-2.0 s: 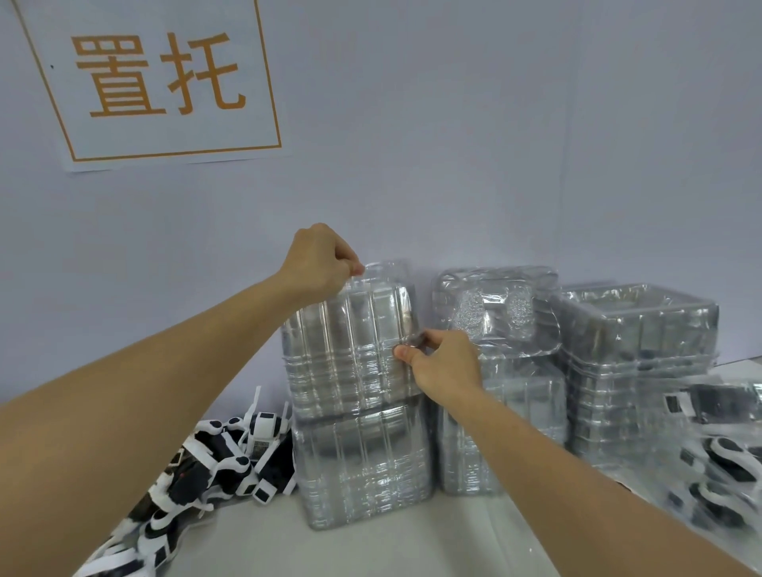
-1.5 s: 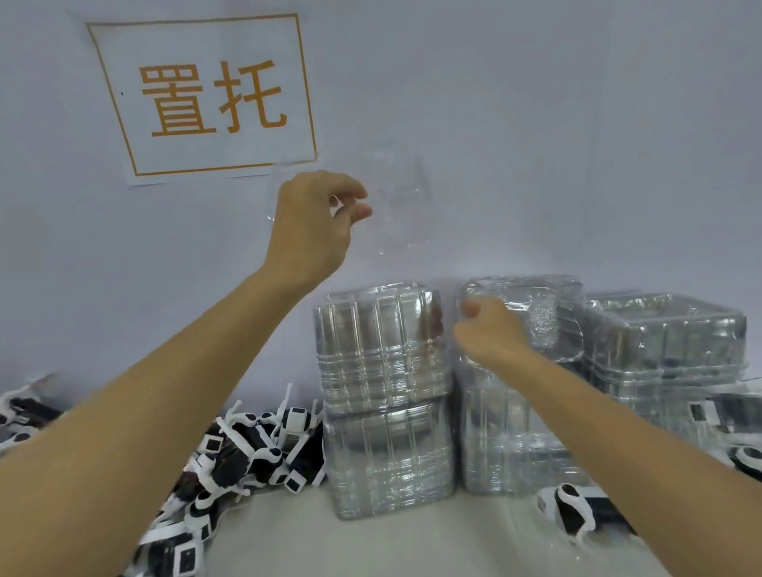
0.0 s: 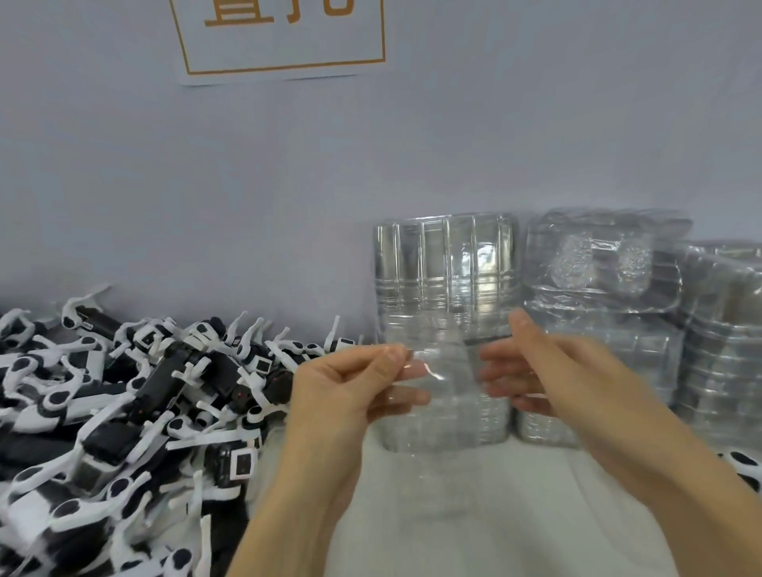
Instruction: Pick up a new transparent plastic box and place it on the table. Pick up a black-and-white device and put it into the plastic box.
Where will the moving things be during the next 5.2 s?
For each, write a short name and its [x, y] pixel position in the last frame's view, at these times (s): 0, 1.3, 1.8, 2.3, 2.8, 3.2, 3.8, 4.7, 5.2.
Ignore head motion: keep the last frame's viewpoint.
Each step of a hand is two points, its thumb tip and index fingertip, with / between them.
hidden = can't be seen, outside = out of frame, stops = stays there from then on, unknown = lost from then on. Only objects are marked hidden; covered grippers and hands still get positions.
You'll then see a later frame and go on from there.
clear plastic tray: [438, 410] [452, 405] [433, 390] [437, 431] [428, 501] [433, 507] stops
black-and-white robot dog device: [232, 462] [232, 462] [232, 462] [232, 462] [232, 462] [233, 439] [233, 408] [420, 406] [426, 397]
left hand: [408, 356]/[420, 353] [426, 355]/[457, 356] [347, 368]/[350, 370] [333, 358]/[346, 351] [363, 415]/[355, 411] [255, 456]/[258, 424] [239, 394]/[231, 392] [372, 352]/[402, 388] [378, 431]/[387, 415]
right hand: [510, 315]/[476, 368] [485, 331]/[468, 318] [513, 326]/[495, 346] [481, 402]/[476, 366] [460, 442]/[482, 438] [473, 424]/[503, 415] [478, 433]/[506, 408] [419, 418]/[415, 382] [420, 414]/[421, 382]

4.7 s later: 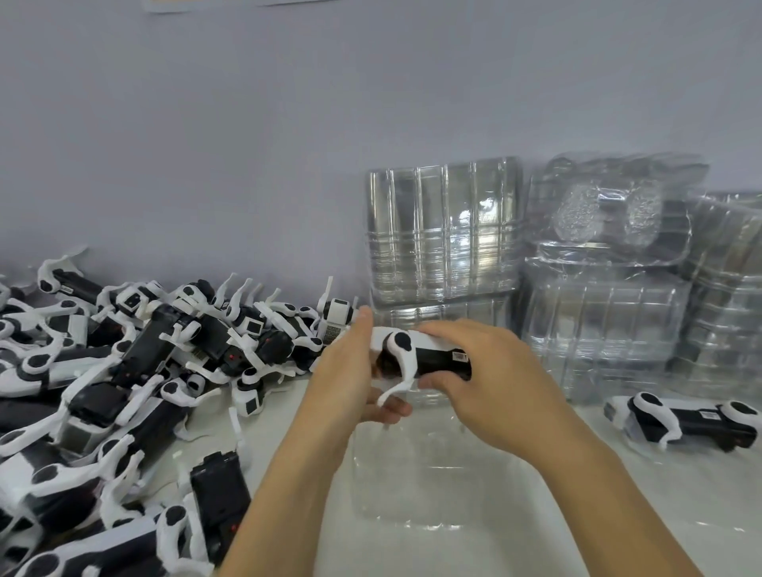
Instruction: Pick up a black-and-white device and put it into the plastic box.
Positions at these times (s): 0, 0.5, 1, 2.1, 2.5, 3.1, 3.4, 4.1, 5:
black-and-white robot dog device: [417, 359] [423, 351] [419, 398] [423, 408] [421, 411] [418, 418] [410, 418] [404, 422] [433, 419]
left hand: [366, 307]/[398, 345] [374, 389]/[383, 373] [369, 388]/[382, 376] [379, 382]/[384, 391] [378, 392]/[383, 389] [371, 414]/[381, 389] [372, 416]/[383, 391] [373, 412]/[386, 391] [404, 396]/[384, 380]
right hand: [416, 373]/[412, 337] [417, 370]/[417, 338] [420, 412]/[417, 392] [423, 415]/[406, 392] [423, 416]/[406, 396] [419, 419]/[397, 388] [388, 399]/[375, 391] [389, 425]/[375, 423] [456, 399]/[455, 376]

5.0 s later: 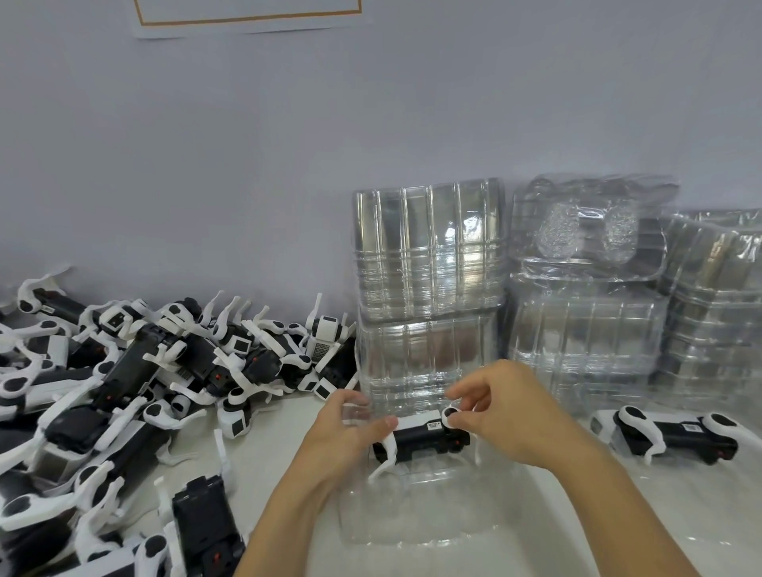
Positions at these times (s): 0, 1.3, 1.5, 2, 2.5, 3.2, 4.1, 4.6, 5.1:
black-and-white robot dog device: [421, 438] [423, 440] [424, 440] [405, 441] [409, 441] [424, 439] [431, 434] [430, 436] [414, 448]
left hand: [393, 414]/[372, 398] [396, 412]/[375, 400] [396, 412]/[375, 399] [366, 395]/[379, 405] [361, 397]/[380, 405] [386, 407]/[376, 399] [438, 435]/[438, 399] [435, 433]/[430, 400] [406, 403]/[405, 397]
right hand: [445, 416]/[443, 393] [433, 413]/[449, 418] [434, 413]/[454, 421] [382, 428]/[385, 412] [395, 421]/[383, 410] [449, 428]/[444, 415] [432, 441]/[428, 408] [434, 438]/[429, 408] [414, 435]/[456, 448]

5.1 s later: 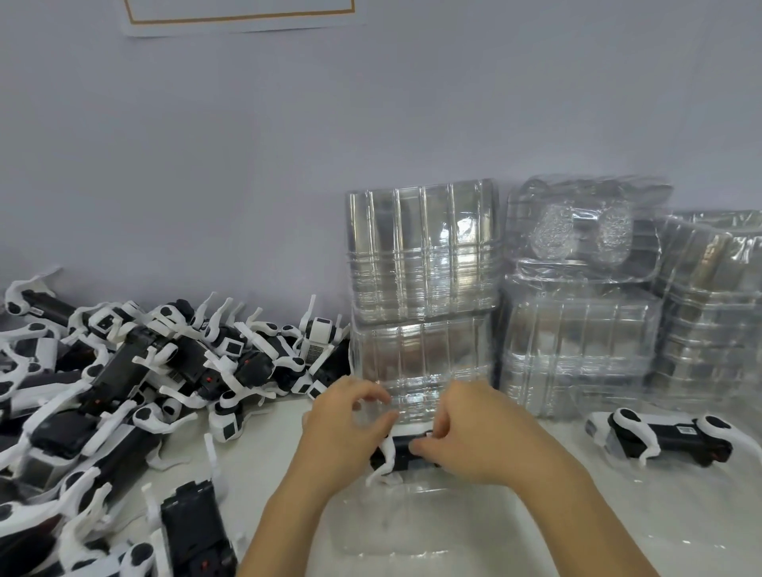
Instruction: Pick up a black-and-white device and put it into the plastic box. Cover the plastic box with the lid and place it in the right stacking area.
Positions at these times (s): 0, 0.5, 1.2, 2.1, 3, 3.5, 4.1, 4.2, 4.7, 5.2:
clear plastic tray: [411, 485] [409, 490] [413, 487] [416, 487] [429, 410] [353, 325] [341, 323] [345, 322] [356, 323] [384, 340]
black-and-white robot dog device: [407, 452] [405, 449] [430, 442] [425, 444] [434, 392] [377, 313] [365, 314] [367, 314] [376, 317] [406, 333]
left hand: [400, 406]/[398, 400] [398, 411]/[401, 405] [455, 432]/[403, 393] [443, 448]/[418, 385] [459, 451]/[439, 380] [314, 306]/[366, 309] [302, 310]/[360, 312] [302, 315]/[361, 313] [326, 316]/[374, 308] [362, 330]/[395, 330]
right hand: [407, 439]/[450, 452] [395, 464]/[435, 437] [444, 421]/[456, 417] [444, 419]/[462, 417] [521, 318]/[537, 330] [406, 346]/[401, 332] [385, 374]/[381, 347] [387, 377]/[385, 351] [392, 376]/[394, 353] [439, 312]/[438, 299]

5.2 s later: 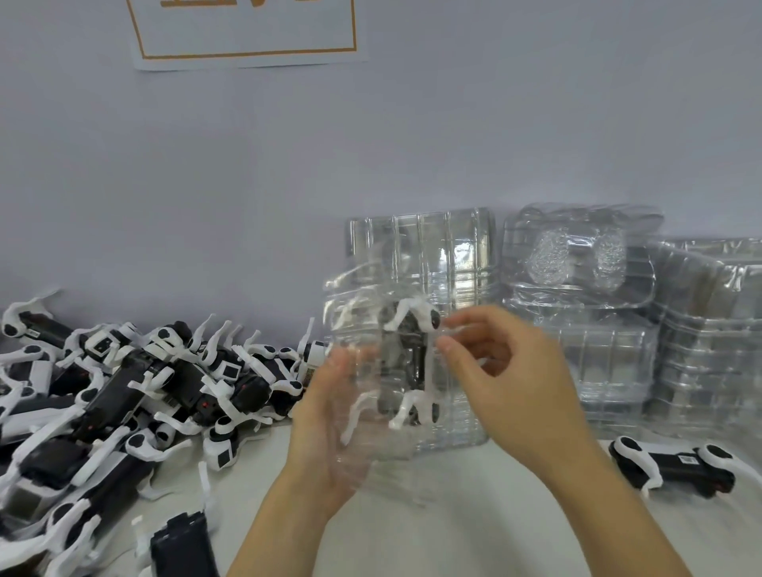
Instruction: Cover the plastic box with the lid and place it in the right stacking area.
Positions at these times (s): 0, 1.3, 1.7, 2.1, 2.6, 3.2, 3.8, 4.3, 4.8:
clear plastic tray: [383, 369] [375, 383] [355, 357] [373, 396] [417, 490] [426, 517] [424, 518] [429, 516] [479, 447]
black-and-white robot dog device: [405, 362] [402, 370] [379, 343] [394, 369] [423, 460] [420, 482] [409, 486] [427, 482] [477, 428]
left hand: [361, 360]/[395, 358] [331, 383]/[388, 356] [311, 337]/[368, 335] [370, 377]/[387, 360] [444, 535]/[430, 432] [363, 453]/[375, 451] [364, 455]/[379, 439] [362, 466]/[345, 484] [413, 411]/[411, 428]
right hand: [438, 340]/[437, 328] [422, 335]/[429, 306] [398, 407]/[418, 380] [434, 418]/[438, 396] [508, 401]/[495, 405] [414, 487]/[401, 471] [411, 478]/[418, 487] [473, 448]/[491, 445] [563, 392]/[582, 419]

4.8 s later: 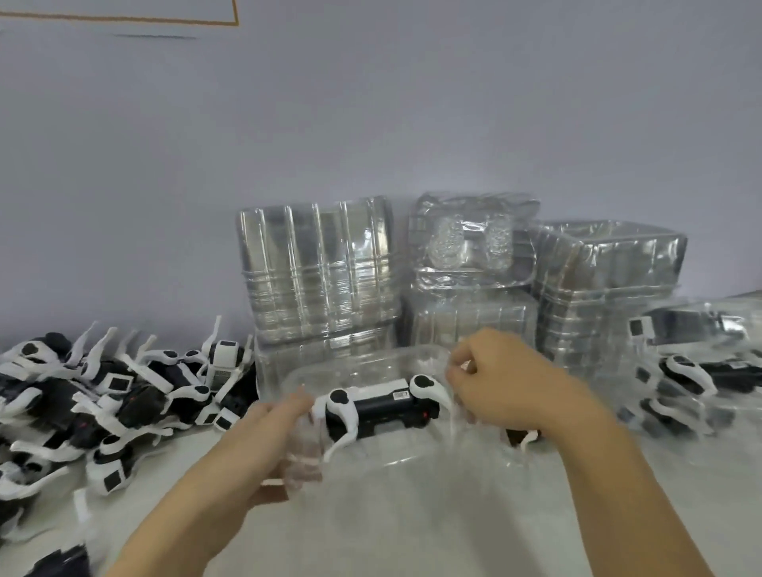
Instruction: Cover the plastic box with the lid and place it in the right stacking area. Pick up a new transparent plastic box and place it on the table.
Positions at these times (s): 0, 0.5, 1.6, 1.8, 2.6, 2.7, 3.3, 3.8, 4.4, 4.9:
clear plastic tray: [381, 428] [527, 382] [554, 405] [551, 402] [570, 395] stops
black-and-white robot dog device: [381, 410] [514, 364] [535, 380] [530, 380] [568, 381] stops
bunch of clear plastic lids: [473, 242] [473, 242] [473, 242] [473, 242] [484, 239] [485, 240] [489, 236] [445, 205] [412, 273] [409, 275]
left hand: [316, 402]/[317, 419] [462, 343]/[461, 355] [492, 349]/[476, 371] [484, 347]/[474, 368] [444, 204]/[436, 202] [454, 200]/[437, 207] [495, 231]/[470, 184] [456, 273]/[386, 224] [390, 328]/[358, 297] [405, 339]/[347, 272]
right hand: [454, 367]/[472, 390] [610, 334]/[590, 322] [534, 364]/[539, 329] [533, 359]/[536, 321] [505, 306]/[493, 264] [504, 307]/[489, 267] [496, 307]/[489, 270] [487, 247]/[475, 236] [400, 291]/[396, 275] [392, 298]/[396, 319]

